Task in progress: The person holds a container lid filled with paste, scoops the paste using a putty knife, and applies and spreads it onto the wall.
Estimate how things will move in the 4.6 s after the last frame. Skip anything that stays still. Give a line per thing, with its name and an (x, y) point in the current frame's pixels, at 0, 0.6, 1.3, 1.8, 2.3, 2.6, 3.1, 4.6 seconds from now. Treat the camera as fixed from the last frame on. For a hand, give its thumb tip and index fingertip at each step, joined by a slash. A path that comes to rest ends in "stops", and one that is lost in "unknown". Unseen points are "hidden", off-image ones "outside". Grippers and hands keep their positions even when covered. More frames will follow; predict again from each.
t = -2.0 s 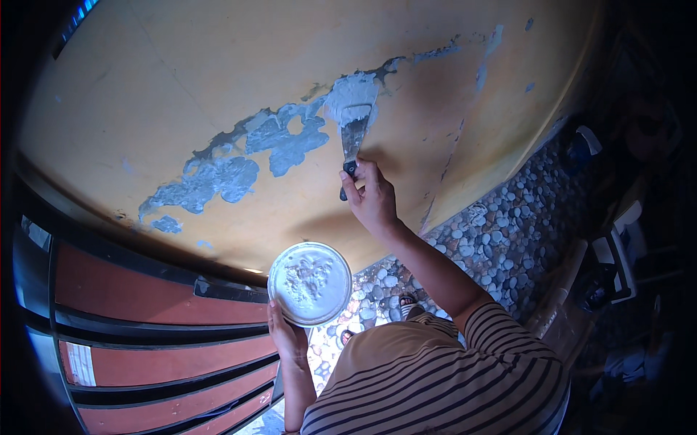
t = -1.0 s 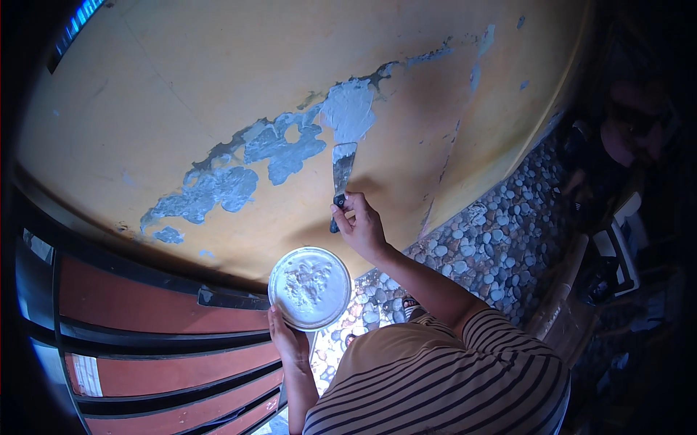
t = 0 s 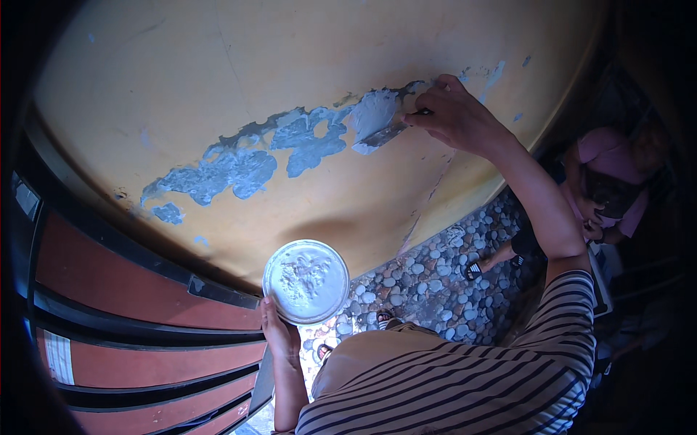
round white lid with paste: (306, 282) (287, 292) (284, 290) (283, 282) (283, 267) (288, 256) (294, 244) (233, 274)
putty knife with black handle: (399, 125) (365, 131) (357, 103) (360, 86) (370, 106) (378, 48) (385, 47) (248, 254)
left hand: (267, 298)/(275, 289) (249, 307)/(258, 299) (245, 303)/(253, 296) (244, 296)/(252, 290) (244, 281)/(253, 274) (249, 269)/(257, 263) (254, 257)/(263, 251) (206, 285)/(214, 281)
right hand: (430, 126)/(411, 122) (396, 119)/(373, 117) (391, 94)/(368, 90) (394, 77)/(370, 68) (400, 98)/(381, 93) (416, 46)/(394, 38) (417, 43)/(396, 35) (264, 251)/(255, 245)

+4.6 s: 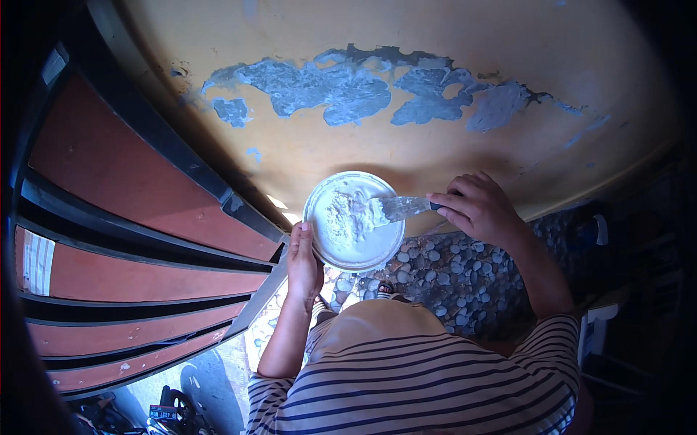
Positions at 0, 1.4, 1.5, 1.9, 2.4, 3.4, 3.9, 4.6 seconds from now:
round white lid with paste: (354, 221) (450, 213) (458, 215) (481, 218) (551, 211) (542, 311) (509, 334) (541, 311)
putty knife with black handle: (415, 204) (507, 207) (507, 209) (521, 210) (582, 202) (640, 200) (642, 243) (651, 216)
left hand: (303, 224)/(316, 222) (404, 208)/(414, 208) (414, 211)/(423, 209) (446, 214)/(453, 213) (535, 213)/(533, 208) (512, 326)/(516, 319) (478, 350)/(484, 343) (520, 326)/(522, 319)
right hand: (446, 212)/(436, 198) (527, 216)/(524, 203) (527, 218)/(524, 205) (538, 217)/(536, 205) (591, 209)/(589, 198) (653, 210)/(646, 202) (654, 258)/(654, 246) (657, 226)/(663, 222)

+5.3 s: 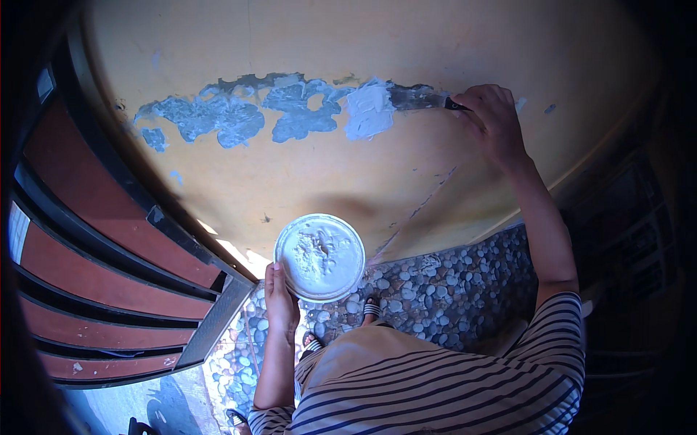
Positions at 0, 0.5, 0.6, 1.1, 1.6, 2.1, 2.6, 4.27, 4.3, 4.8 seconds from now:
round white lid with paste: (319, 259) (338, 248) (348, 246) (367, 249) (373, 251) (369, 254) (363, 253) (356, 258) (355, 257) (342, 250)
putty knife with black handle: (428, 100) (444, 118) (442, 112) (454, 120) (451, 124) (444, 130) (428, 154) (408, 151) (407, 151) (418, 141)
left hand: (275, 263)/(286, 261) (293, 252)/(303, 250) (303, 252)/(311, 248) (323, 254)/(331, 251) (328, 258)/(336, 257) (324, 259)/(332, 258) (318, 258)/(326, 256) (313, 264)/(321, 260) (313, 264)/(321, 259) (302, 257)/(310, 252)
right hand: (460, 113)/(456, 96) (461, 138)/(467, 125) (458, 135)/(465, 122) (457, 146)/(467, 137) (449, 153)/(461, 144) (440, 159)/(452, 150) (424, 179)/(436, 170) (410, 181)/(423, 171) (410, 180)/(422, 170) (436, 161)/(439, 148)

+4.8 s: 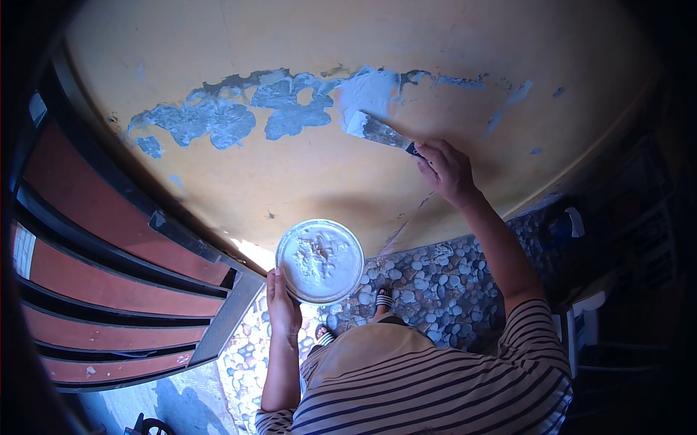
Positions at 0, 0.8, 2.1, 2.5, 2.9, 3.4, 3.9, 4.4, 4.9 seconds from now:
round white lid with paste: (319, 261) (333, 262) (323, 275) (318, 263) (325, 257) (290, 267) (288, 286) (292, 282) (284, 289)
putty knife with black handle: (394, 139) (426, 121) (418, 99) (380, 104) (434, 85) (388, 136) (328, 140) (334, 135) (328, 143)
left hand: (277, 271)/(286, 264) (289, 269)/(298, 266) (280, 281)/(290, 277) (276, 270)/(285, 265) (282, 263)/(292, 260) (251, 276)/(261, 271) (245, 296)/(254, 292) (246, 292)/(256, 289) (240, 298)/(250, 290)
right hand: (419, 160)/(419, 147) (465, 126)/(451, 116) (458, 104)/(446, 94) (424, 108)/(409, 96) (463, 99)/(456, 84) (410, 156)/(408, 137) (346, 176)/(347, 154) (352, 172)/(354, 152) (347, 172)/(343, 157)

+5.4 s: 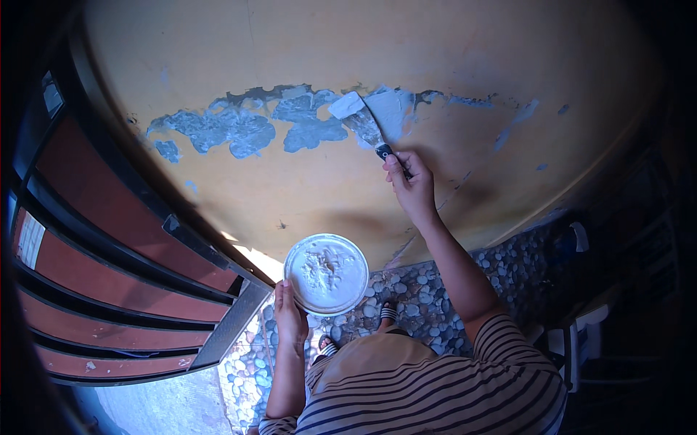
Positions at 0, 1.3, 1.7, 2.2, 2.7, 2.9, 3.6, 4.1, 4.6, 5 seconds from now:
round white lid with paste: (327, 274) (272, 288) (276, 275) (280, 274) (282, 276) (284, 274) (275, 281) (288, 272) (294, 279) (298, 284)
putty knife with black handle: (372, 136) (310, 283) (307, 278) (319, 267) (318, 266) (325, 264) (323, 182) (331, 154) (338, 149) (348, 155)
left hand: (284, 281)/(293, 277) (238, 292)/(248, 290) (246, 280)/(255, 278) (249, 279)/(258, 277) (250, 279)/(259, 277) (249, 277)/(259, 275) (233, 287)/(245, 284) (245, 278)/(256, 275) unknown
right hand: (388, 159)/(388, 158) (333, 278)/(330, 275) (327, 278)/(328, 276) (336, 269)/(336, 266) (336, 266)/(334, 264) (344, 265)/(341, 264) (340, 211)/(339, 194) (342, 182)/(345, 165) (348, 180)/(352, 162) (355, 187)/(360, 170)

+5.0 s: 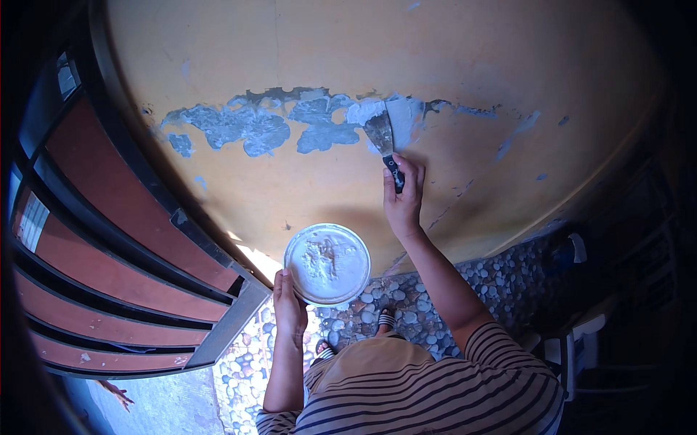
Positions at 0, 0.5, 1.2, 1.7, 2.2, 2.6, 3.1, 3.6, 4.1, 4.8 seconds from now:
round white lid with paste: (327, 264) (339, 272) (339, 269) (342, 269) (344, 271) (355, 270) (358, 269) (384, 264) (397, 263) (393, 280)
putty knife with black handle: (384, 145) (413, 156) (402, 146) (398, 136) (396, 138) (452, 136) (476, 130) (480, 135) (480, 145) (454, 162)
left hand: (285, 271)/(293, 267) (292, 275)/(303, 274) (293, 273)/(303, 273) (296, 274)/(306, 273) (299, 275)/(309, 274) (311, 274)/(321, 273) (314, 272)/(323, 270) (341, 268)/(348, 266) (356, 269)/(363, 268) (352, 288)/(358, 282)
right hand: (388, 174)/(395, 158) (413, 180)/(423, 164) (411, 174)/(417, 156) (414, 166)/(417, 147) (427, 165)/(419, 145) (484, 162)/(477, 143) (498, 156)/(494, 138) (494, 162)/(494, 145) (483, 173)/(493, 156) (452, 192)/(465, 175)

